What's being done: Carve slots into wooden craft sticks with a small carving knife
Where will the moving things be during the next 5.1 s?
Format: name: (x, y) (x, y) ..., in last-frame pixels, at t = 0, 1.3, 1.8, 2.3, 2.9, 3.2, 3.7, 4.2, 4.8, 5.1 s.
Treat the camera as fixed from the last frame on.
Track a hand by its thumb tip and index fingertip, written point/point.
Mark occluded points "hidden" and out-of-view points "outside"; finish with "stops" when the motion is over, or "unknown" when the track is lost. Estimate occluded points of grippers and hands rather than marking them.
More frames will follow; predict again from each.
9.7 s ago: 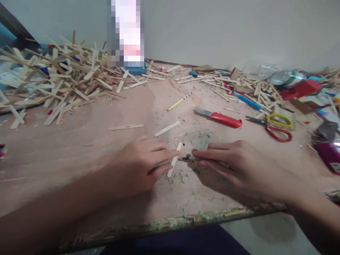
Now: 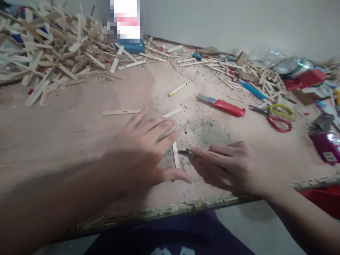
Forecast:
small wooden-handled carving knife: (202, 159) (206, 161) (204, 160) (205, 160) (210, 165) (207, 163) (205, 167) stops
wooden craft stick: (176, 154) (183, 154) (183, 154) (184, 154) (188, 156) (185, 156) (182, 161) (182, 163) (184, 162) (184, 160)
left hand: (188, 168)/(176, 134) (166, 155)/(170, 162) (166, 157)/(169, 163) (165, 159)/(170, 164) (169, 156)/(170, 166) (179, 164)/(176, 170) (179, 175)/(184, 152) (182, 173)/(183, 151) (180, 175)/(184, 152) (181, 172)/(185, 151)
right hand: (196, 159)/(191, 152) (207, 164)/(194, 157) (204, 161)/(192, 156) (204, 161)/(194, 155) (212, 166)/(199, 161) (210, 165)/(197, 159) (210, 170)/(195, 163) (216, 166)/(195, 162) (220, 166)/(196, 165) (221, 166)/(194, 163)

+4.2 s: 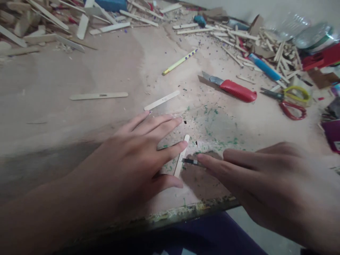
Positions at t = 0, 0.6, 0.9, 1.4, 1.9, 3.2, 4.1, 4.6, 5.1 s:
small wooden-handled carving knife: (210, 168) (210, 166) (209, 164) (210, 164) (209, 163) (208, 162) (207, 162) (208, 163) (212, 164)
left hand: (180, 171)/(182, 145) (178, 172)/(183, 145) (180, 168)/(184, 144) (185, 174)/(180, 145) (181, 176)/(181, 145) (184, 176)/(176, 145) (182, 173)/(176, 144) (181, 175)/(177, 146) (172, 159)/(177, 144)
right hand: (225, 165)/(198, 160) (230, 165)/(199, 163) (231, 165)/(196, 160) (214, 170)/(198, 163) (222, 171)/(195, 155) (211, 167)/(194, 156) (205, 175)/(199, 165) (208, 167)/(212, 179) (205, 168)/(197, 170)

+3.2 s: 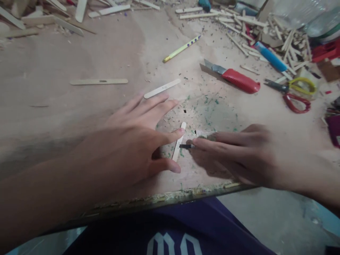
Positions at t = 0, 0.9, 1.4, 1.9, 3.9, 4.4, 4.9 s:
small wooden-handled carving knife: (206, 149) (206, 149) (206, 151) (210, 152) (212, 143) (212, 142) (218, 139)
left hand: (182, 163)/(176, 135) (180, 161)/(176, 134) (179, 163)/(177, 136) (171, 147)/(176, 133) (178, 179)/(183, 151) (176, 182)/(180, 151) (179, 170)/(181, 154)
right hand: (209, 154)/(192, 144) (202, 161)/(198, 153) (206, 154)/(210, 166) (203, 154)/(196, 158) (213, 140)/(203, 148) (214, 140)/(196, 145) (208, 135)/(216, 154)

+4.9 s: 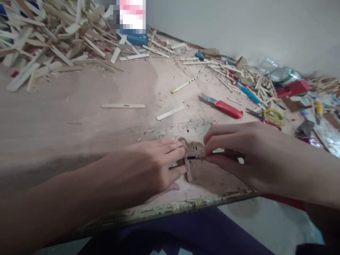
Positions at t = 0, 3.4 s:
small wooden-handled carving knife: (215, 154) (203, 103)
wooden craft stick: (187, 161) (178, 132)
left hand: (184, 180)/(185, 167) (173, 143)/(170, 136)
right hand: (208, 151)/(214, 166) (194, 61)/(175, 70)

